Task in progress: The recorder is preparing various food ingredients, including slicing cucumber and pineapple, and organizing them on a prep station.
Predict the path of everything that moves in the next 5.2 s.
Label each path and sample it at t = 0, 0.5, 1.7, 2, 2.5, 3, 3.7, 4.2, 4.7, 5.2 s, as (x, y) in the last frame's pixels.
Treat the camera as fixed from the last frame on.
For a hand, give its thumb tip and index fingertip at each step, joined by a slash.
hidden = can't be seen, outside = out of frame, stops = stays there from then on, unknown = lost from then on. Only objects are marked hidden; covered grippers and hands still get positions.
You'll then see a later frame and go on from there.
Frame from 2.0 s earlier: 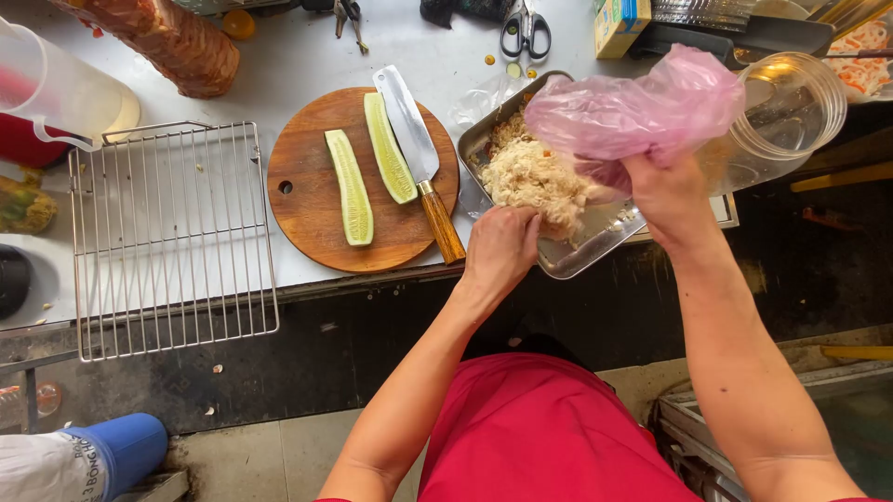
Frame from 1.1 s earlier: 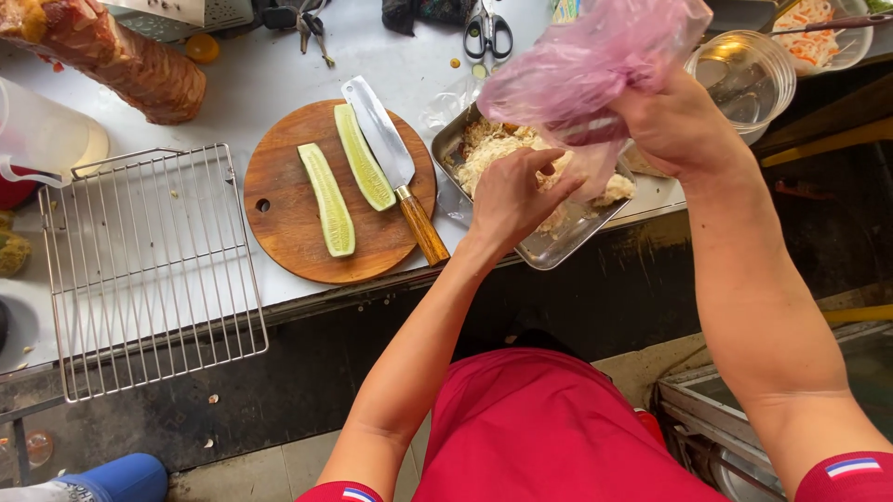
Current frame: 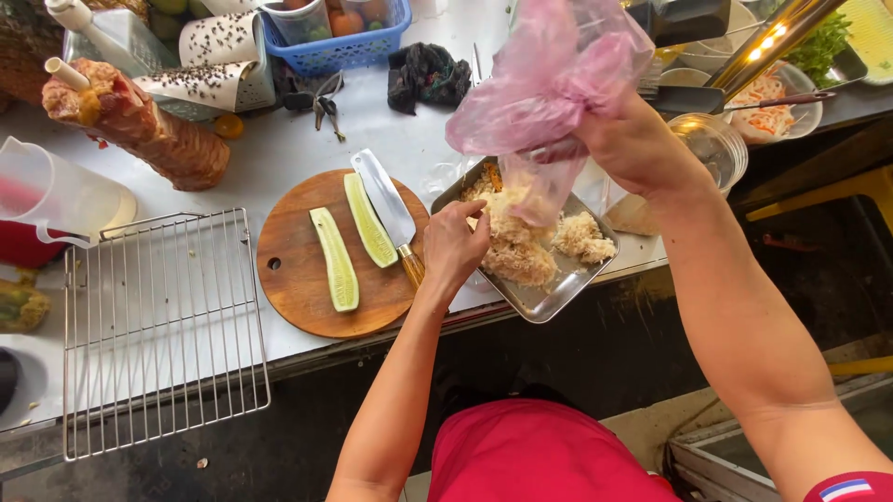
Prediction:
pink plastic bag: (551, 91) (584, 101) (464, 84) stops
metal tray of pale shredded meat: (527, 240) (527, 240) (528, 231) (563, 260) (793, 342) outside outside outside outside hidden
left hand: (486, 215)/(484, 204) (478, 214)/(486, 192) (497, 219)/(488, 207) (575, 294)/(566, 266) outside outside (878, 101)/(858, 92) (815, 122)/(793, 116) (866, 93)/(859, 117) outside
right hand: (563, 106)/(546, 92) (606, 96)/(585, 74) (585, 274)/(580, 277) (635, 308)/(616, 320) (886, 399)/(856, 410) outside outside outside outside outside

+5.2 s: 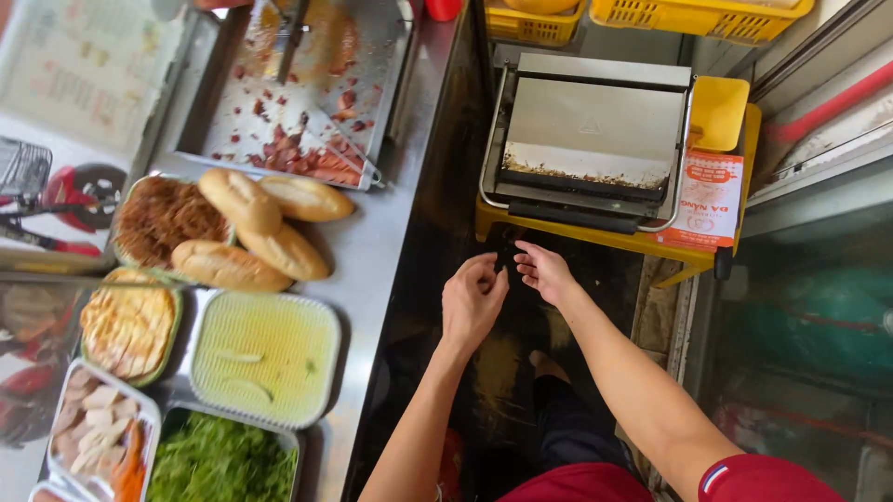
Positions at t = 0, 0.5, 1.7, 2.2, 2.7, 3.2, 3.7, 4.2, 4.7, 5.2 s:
yellow-green woven basket tray: (265, 357) (265, 357) (265, 357) (265, 357) (265, 357) (265, 357) (265, 357) (265, 357) (265, 357) (269, 314)
left hand: (504, 273)/(491, 279) (519, 225)/(523, 198) (414, 467)/(367, 473) outside outside outside outside outside outside outside
right hand: (527, 246)/(515, 241) (542, 223)/(538, 217) (390, 404)/(387, 408) outside outside outside outside outside (352, 399)/(354, 377) (317, 292)/(318, 283)

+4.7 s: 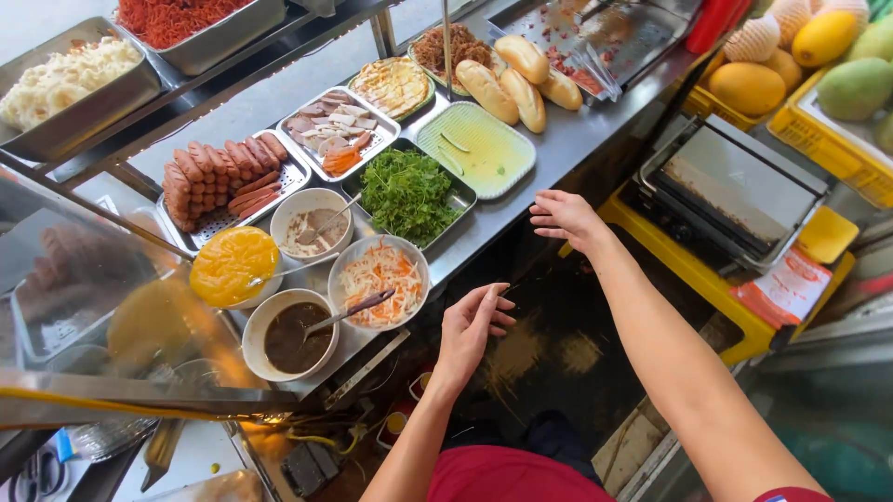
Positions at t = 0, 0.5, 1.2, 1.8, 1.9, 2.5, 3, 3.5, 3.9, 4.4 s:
yellow-green woven basket tray: (476, 149) (472, 144) (443, 124) (440, 118) (435, 107) (335, 278) outside outside outside outside
left hand: (494, 293)/(507, 285) (439, 208)/(438, 206) (427, 215)/(406, 218) (434, 160)/(418, 153) (439, 175)/(426, 170) (401, 450)/(383, 437) outside outside outside outside
right hand: (538, 197)/(534, 195) (513, 152)/(511, 150) (503, 110)/(502, 108) (498, 98)/(501, 97) (497, 91)/(499, 91) (408, 216)/(390, 219) outside outside outside outside

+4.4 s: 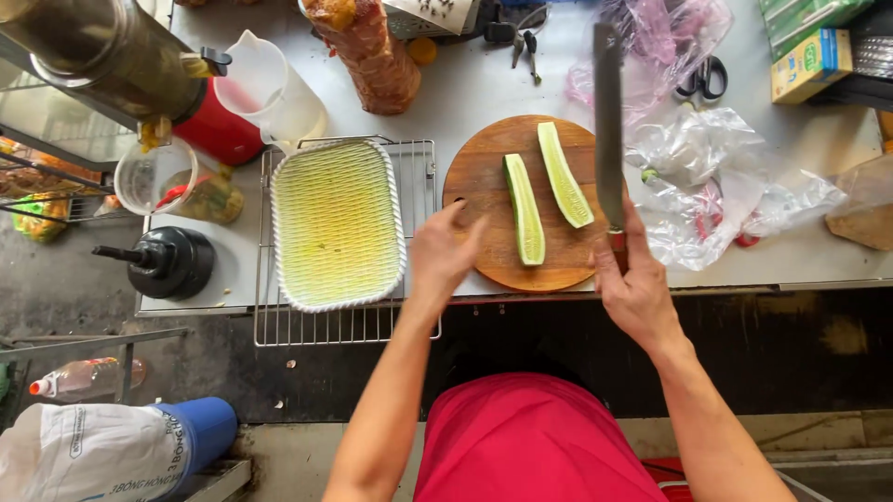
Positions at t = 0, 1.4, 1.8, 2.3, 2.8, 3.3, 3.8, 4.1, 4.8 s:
wooden-handled knife: (610, 153) (535, 220) (531, 208) (522, 202) (527, 207) (537, 206) (538, 230) (535, 210) (523, 213)
cucumber half: (525, 209) (529, 230) (528, 230) (527, 232) (527, 232) (529, 235) (530, 235) (527, 232) (528, 227)
left hand: (486, 222)/(462, 202) (528, 234)/(521, 200) (525, 234)/(513, 197) (524, 233)/(514, 202) (523, 234)/(511, 199) (525, 235)/(514, 207) (525, 236)/(513, 205) (526, 240)/(513, 209) (528, 243)/(513, 206)
right hand: (599, 243)/(627, 195) (563, 280)/(561, 257) (563, 267)/(560, 247) (556, 263)/(552, 242) (562, 268)/(557, 245) (566, 263)/(561, 242) (573, 288)/(570, 267) (565, 263)/(557, 245) (562, 275)/(557, 258)

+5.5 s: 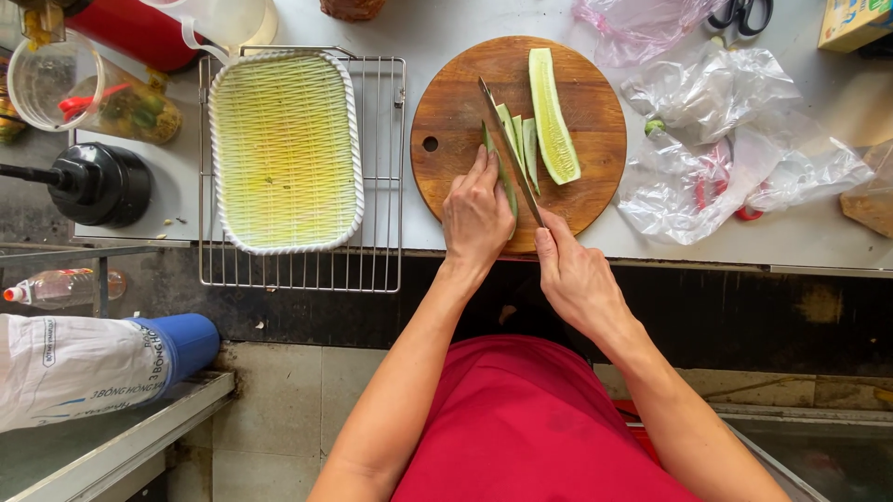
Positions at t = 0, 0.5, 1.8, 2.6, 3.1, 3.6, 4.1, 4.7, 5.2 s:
wooden-handled knife: (512, 156) (515, 187) (513, 184) (507, 165) (500, 153) (508, 162) (512, 181) (507, 162) (509, 184)
right hand: (541, 231)/(538, 205) (544, 258)/(545, 233) (544, 261)/(545, 238) (539, 241)/(537, 214) (529, 232)/(529, 210) (537, 238)/(538, 214) (541, 257)/(542, 232) (535, 237)/(534, 213) (535, 261)/(539, 238)

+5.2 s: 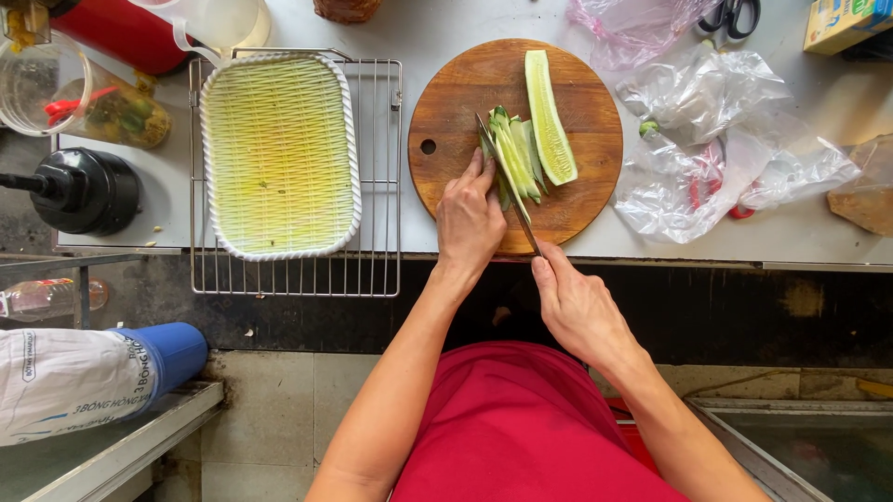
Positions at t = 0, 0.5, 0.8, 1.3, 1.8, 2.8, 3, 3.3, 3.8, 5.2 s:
wooden-handled knife: (509, 184) (504, 164) (495, 163) (501, 168) (500, 182) (493, 170) (488, 162) (501, 167) (493, 181) (491, 193)
cucumber half: (497, 170) (495, 170) (494, 170) (492, 172) (492, 172) (491, 181) (490, 175) (491, 174) (489, 176) (477, 168)
left hand: (487, 193)/(490, 156) (484, 191)/(485, 157) (483, 191)/(485, 150) (486, 189)/(482, 161) (483, 192)/(486, 155) (487, 192)/(473, 172) (487, 184)/(474, 170) (487, 185)/(474, 170) (490, 183)/(477, 171) (477, 177)/(469, 168)
right hand: (538, 260)/(540, 237) (535, 239)/(533, 217) (527, 241)/(527, 217) (528, 239)/(528, 217) (531, 256)/(531, 231) (520, 241)/(520, 218) (515, 232)/(515, 207) (529, 246)/(530, 220) (521, 257)/(524, 231) (519, 269)/(524, 242)

